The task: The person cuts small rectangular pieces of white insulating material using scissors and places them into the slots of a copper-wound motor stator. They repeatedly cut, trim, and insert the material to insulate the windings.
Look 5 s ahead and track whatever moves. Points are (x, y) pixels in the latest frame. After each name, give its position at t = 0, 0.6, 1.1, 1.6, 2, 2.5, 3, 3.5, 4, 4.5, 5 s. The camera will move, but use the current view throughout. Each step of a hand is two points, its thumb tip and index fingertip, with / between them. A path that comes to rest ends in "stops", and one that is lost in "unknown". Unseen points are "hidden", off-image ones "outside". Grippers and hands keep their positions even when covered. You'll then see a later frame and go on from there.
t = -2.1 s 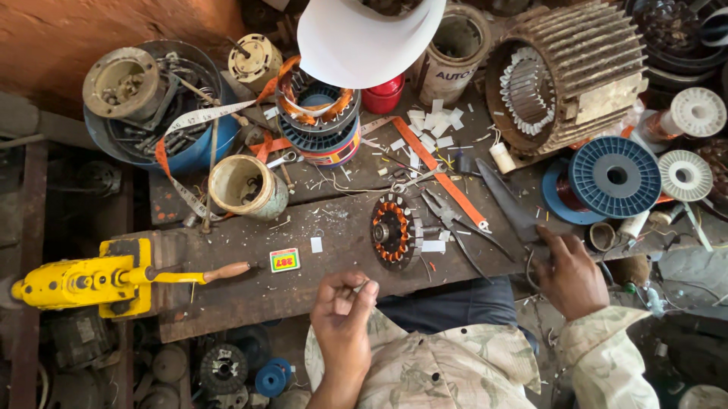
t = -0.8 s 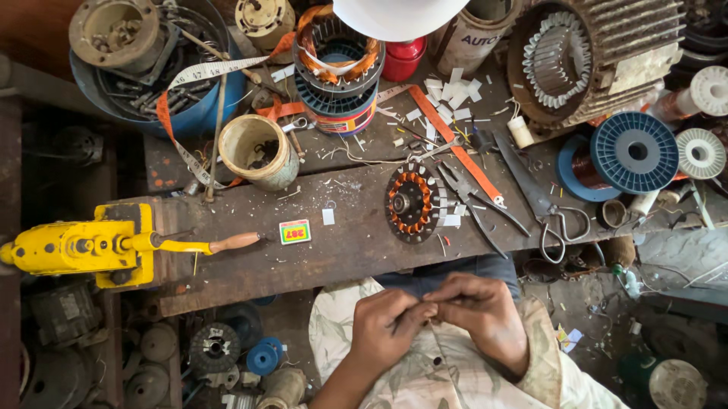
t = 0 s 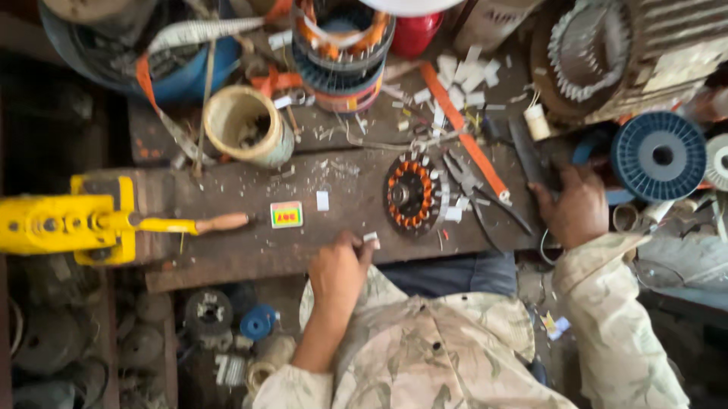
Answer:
large metal scissors: (537, 180) (594, 216) (457, 299) (413, 279) (410, 282) (413, 288) (406, 281) (399, 280) (396, 281) (397, 285) (418, 295)
small white insulation piece: (371, 240) (369, 236) (370, 248) (373, 246) (373, 249) (371, 254) (370, 248) (370, 248) (370, 248) (370, 248) (365, 255)
left hand: (374, 239)/(357, 245) (364, 266)/(372, 238) (374, 274)/(372, 252) (374, 283)/(376, 254) (373, 274)/(373, 256) (365, 277)/(369, 258) (365, 281)/(371, 257) (362, 285)/(370, 257) (363, 287)/(368, 257) (356, 280)/(364, 257) (364, 267)/(368, 252)
right hand: (530, 185)/(556, 160) (588, 239)/(599, 230) (436, 298)/(430, 277) (422, 288)/(408, 261) (420, 297)/(411, 277) (424, 298)/(412, 274) (418, 292)/(407, 270) (407, 287)/(400, 268) (411, 295)/(400, 268) (408, 299)/(399, 276) (427, 323)/(414, 304)

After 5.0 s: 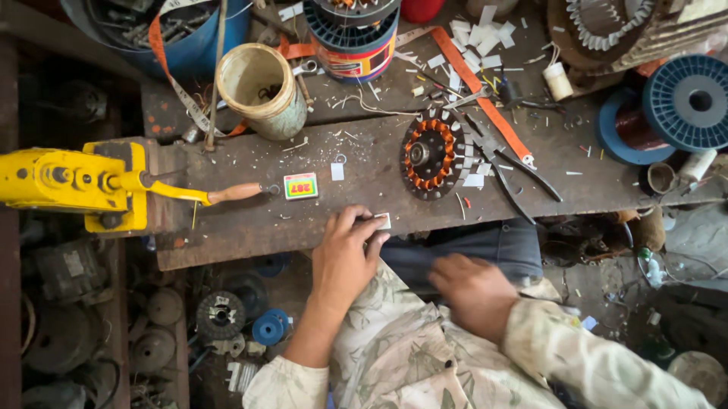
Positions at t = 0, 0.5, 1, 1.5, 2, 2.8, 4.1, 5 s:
large metal scissors: (438, 264) (455, 276) (501, 298) (478, 294) (473, 299) stops
small white insulation piece: (382, 222) (383, 225) (390, 235) (436, 222) stops
left hand: (381, 235)/(385, 218) (386, 224)/(375, 217) (389, 240)/(388, 223) (432, 231)/(426, 212) (432, 231)/(423, 212) (434, 230)/(427, 214) stops
right hand: (449, 296)/(434, 277) (439, 291)/(435, 255) (533, 315)/(515, 270) (489, 357)/(456, 291) (468, 356)/(452, 295) (474, 354)/(453, 299) (471, 351)/(452, 300) (471, 349)/(452, 303)

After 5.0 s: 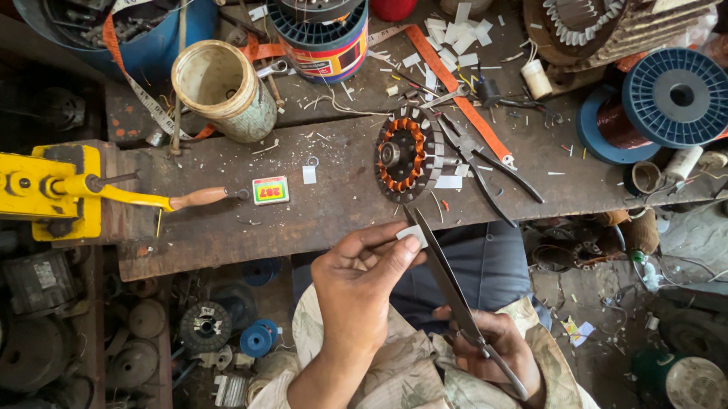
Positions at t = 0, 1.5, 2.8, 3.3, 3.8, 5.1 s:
large metal scissors: (464, 318) (457, 313) (458, 311) (456, 301) (451, 303) (452, 305)
small white insulation piece: (412, 236) (402, 227) (400, 227) (372, 230) (375, 225) (398, 222)
left hand: (408, 244)/(404, 227) (399, 233)/(394, 220) (401, 233)/(396, 220) (381, 230)/(386, 212) (378, 230)/(365, 206) (395, 225)/(389, 214)
right hand: (460, 368)/(440, 318) (451, 361)/(434, 305) (459, 360)/(436, 307) (453, 352)/(439, 299) (452, 359)/(433, 301) (455, 357)/(432, 300)

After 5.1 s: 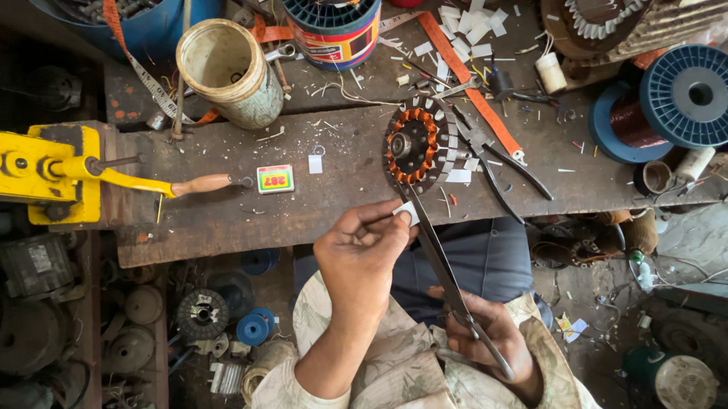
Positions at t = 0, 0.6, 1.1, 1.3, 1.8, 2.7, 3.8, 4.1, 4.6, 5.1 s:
large metal scissors: (454, 298) (454, 296) (454, 296) (464, 293) (478, 309) (496, 318) stops
small white insulation piece: (406, 214) (406, 212) (406, 213) (397, 210) (358, 201) (452, 285) (456, 314) (457, 322) (463, 326) (457, 287)
left hand: (403, 217)/(397, 205) (402, 218)/(398, 204) (403, 217)/(398, 205) (393, 217)/(387, 202) (356, 216)/(357, 208) (442, 294)/(440, 280) (440, 310)/(445, 303) (442, 315)/(438, 314) (458, 315)/(444, 311) (446, 289)/(437, 277)
right hand: (457, 350)/(435, 292) (453, 346)/(435, 292) (455, 347)/(434, 295) (455, 337)/(448, 285) (502, 337)/(494, 298) (460, 294)/(468, 273) (471, 319)/(471, 303) (469, 326)/(473, 306) (473, 338)/(484, 318) (458, 327)/(475, 274)

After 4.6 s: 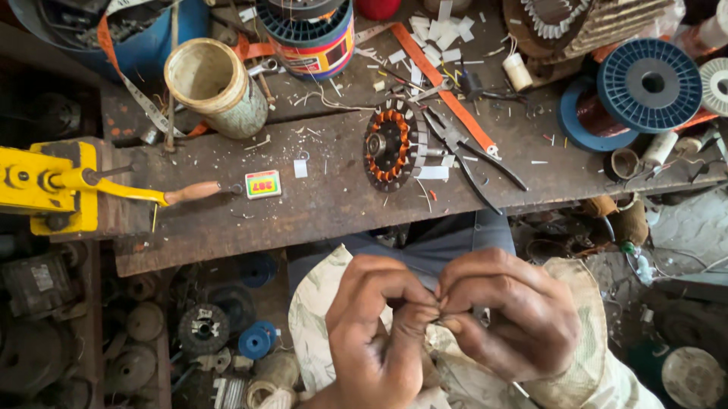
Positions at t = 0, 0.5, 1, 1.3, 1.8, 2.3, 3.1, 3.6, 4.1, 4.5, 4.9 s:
small white insulation piece: (438, 309) (434, 276) (445, 267) (439, 276) (432, 285) (453, 307) (445, 274) (435, 251) (428, 251) (429, 235) (423, 166)
left hand: (432, 298)/(420, 296) (424, 279)/(416, 269) (425, 285)/(420, 265) (428, 283)/(428, 273) (413, 276)/(412, 278) (441, 300)/(438, 301) (424, 282)/(424, 268) (423, 263)/(426, 246) (416, 263)/(419, 258) (418, 242)/(420, 236) (426, 177)/(401, 124)
right hand: (449, 320)/(457, 300) (435, 312)/(449, 262) (447, 277)/(455, 257) (448, 284)/(453, 269) (437, 301)/(442, 283) (454, 300)/(460, 295) (448, 281)/(458, 271) (444, 260)/(448, 240) (443, 254)/(443, 233) (439, 240)/(441, 217) (434, 176)/(432, 164)

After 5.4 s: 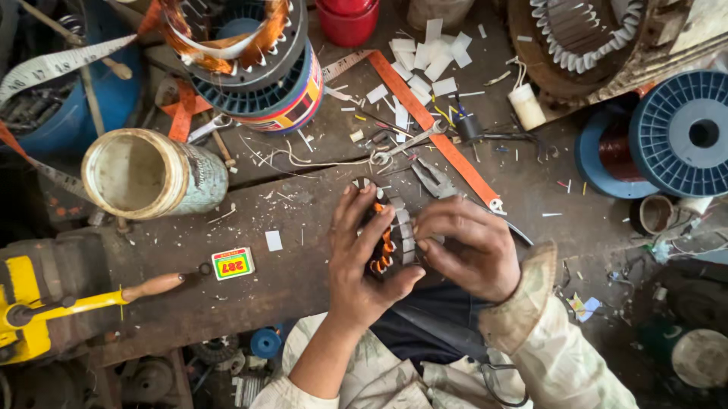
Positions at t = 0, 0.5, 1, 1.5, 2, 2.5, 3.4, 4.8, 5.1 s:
copper-wound stator with shaft: (387, 231) (387, 235) (391, 239) (387, 238) (385, 233) (383, 232) (381, 230) (377, 245) (377, 245)
left hand: (426, 269)/(389, 209) (426, 272)/(391, 217) (406, 268)/(395, 218) (398, 252)/(392, 220) (394, 244)/(384, 231) (392, 258)/(391, 248) (372, 242)/(357, 209) (415, 370)/(412, 348) (405, 356)/(404, 337)
right hand: (424, 241)/(423, 230) (425, 248)/(424, 224) (420, 276)/(423, 247) (409, 275)/(421, 247) (402, 276)/(416, 235) (398, 273)/(413, 240) (451, 85)/(447, 70) (434, 358)/(433, 341) (461, 352)/(455, 325)

